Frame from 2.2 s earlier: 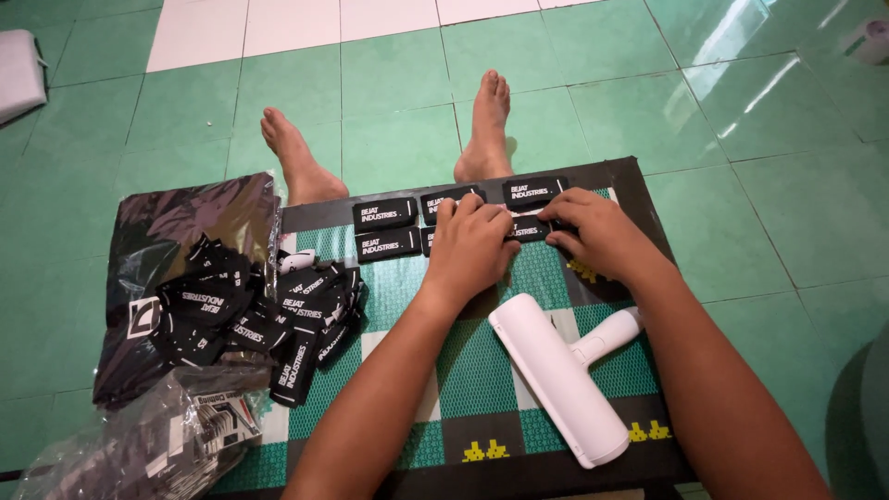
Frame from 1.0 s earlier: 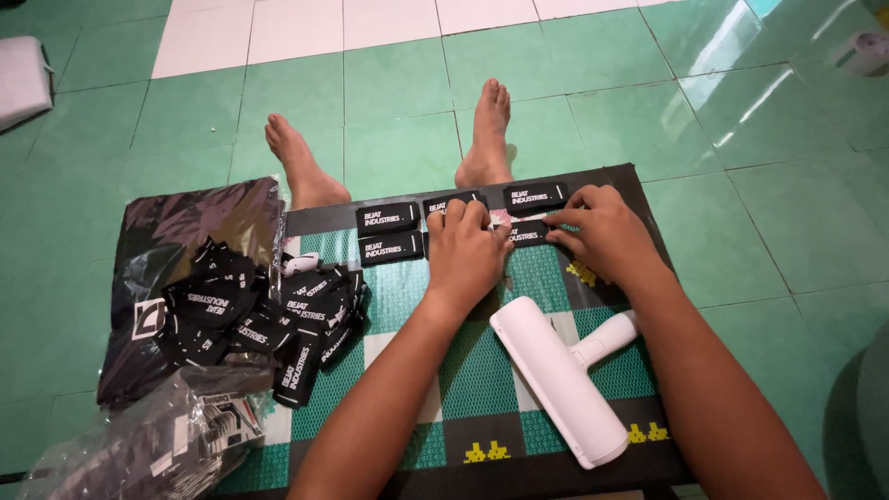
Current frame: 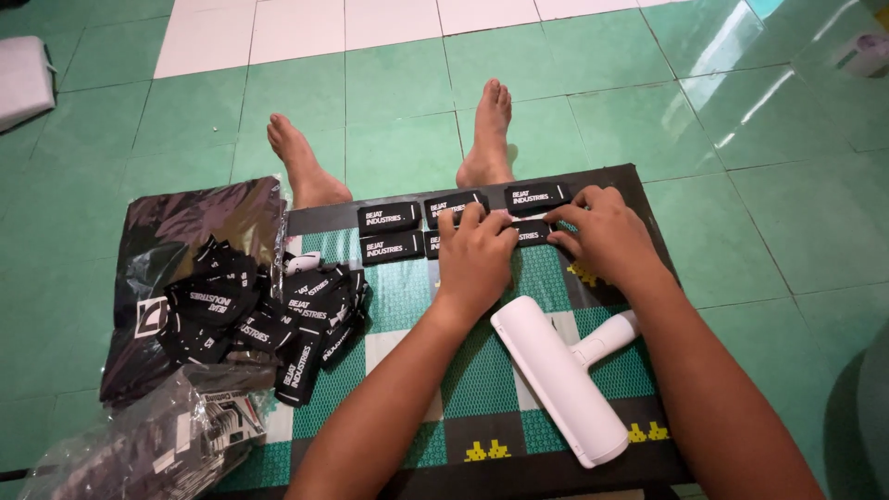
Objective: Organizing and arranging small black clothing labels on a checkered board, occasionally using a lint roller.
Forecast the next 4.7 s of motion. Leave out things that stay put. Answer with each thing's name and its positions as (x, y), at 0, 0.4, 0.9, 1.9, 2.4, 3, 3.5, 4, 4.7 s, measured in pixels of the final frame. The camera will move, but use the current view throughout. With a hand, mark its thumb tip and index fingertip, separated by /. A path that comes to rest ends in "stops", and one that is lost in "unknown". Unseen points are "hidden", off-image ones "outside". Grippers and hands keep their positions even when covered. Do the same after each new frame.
left hand: (508, 232)/(510, 242) (496, 238)/(501, 243) (506, 250)/(501, 243) (504, 236)/(501, 245) (507, 229)/(501, 241) (514, 240)/(503, 234) (508, 247)/(494, 243) stops
right hand: (554, 237)/(554, 219) (556, 236)/(555, 218) (555, 238)/(554, 220) (541, 236)/(533, 227) (542, 239)/(539, 227) (545, 241)/(545, 224) stops

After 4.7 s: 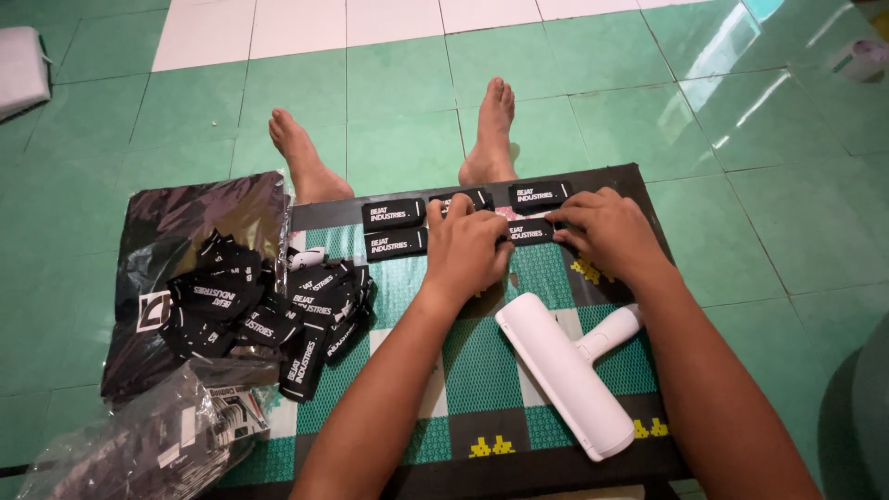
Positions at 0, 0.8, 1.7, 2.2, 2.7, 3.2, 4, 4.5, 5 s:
left hand: (507, 245)/(499, 240) (512, 247)/(504, 232) (510, 235)/(501, 229) (509, 230)/(508, 233) (522, 233)/(511, 231) (516, 234)/(508, 227) (517, 235)/(504, 230) (513, 233)/(503, 231) (508, 239)/(499, 237)

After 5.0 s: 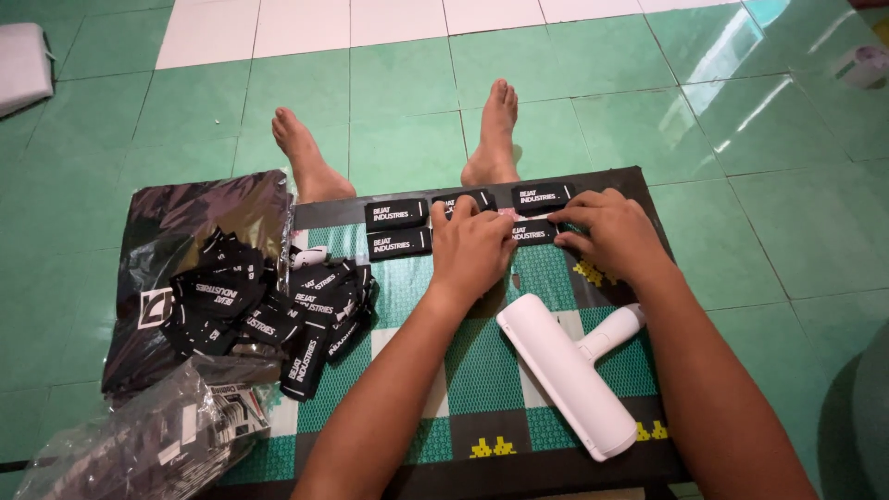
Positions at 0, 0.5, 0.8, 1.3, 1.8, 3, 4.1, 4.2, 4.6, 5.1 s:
right hand: (560, 236)/(554, 220) (559, 237)/(553, 220) (559, 236)/(555, 220) (551, 249)/(546, 239) (559, 248)/(563, 245) (561, 241)/(565, 237) (559, 239)/(562, 237) (559, 239)/(562, 237) (558, 237)/(562, 234) (558, 235)/(558, 223)

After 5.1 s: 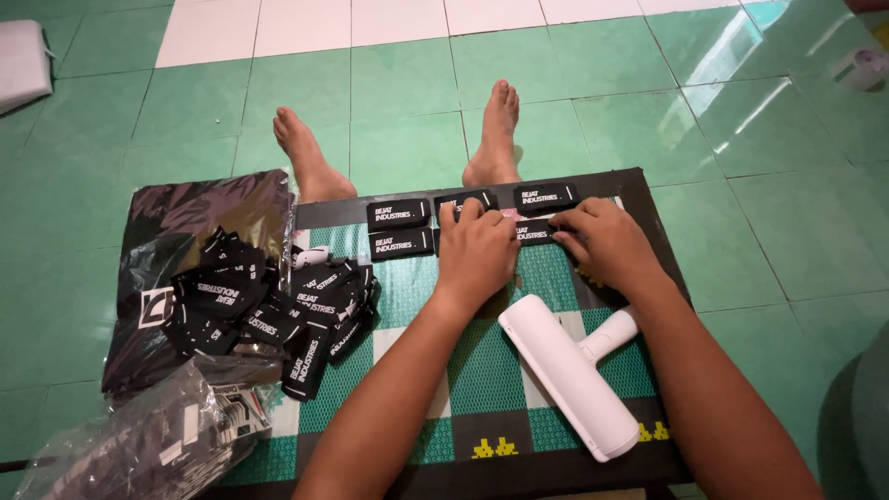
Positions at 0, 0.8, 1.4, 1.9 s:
left hand: (514, 244)/(507, 237) (515, 237)/(507, 232) (515, 226)/(506, 230) (497, 302)/(493, 288)

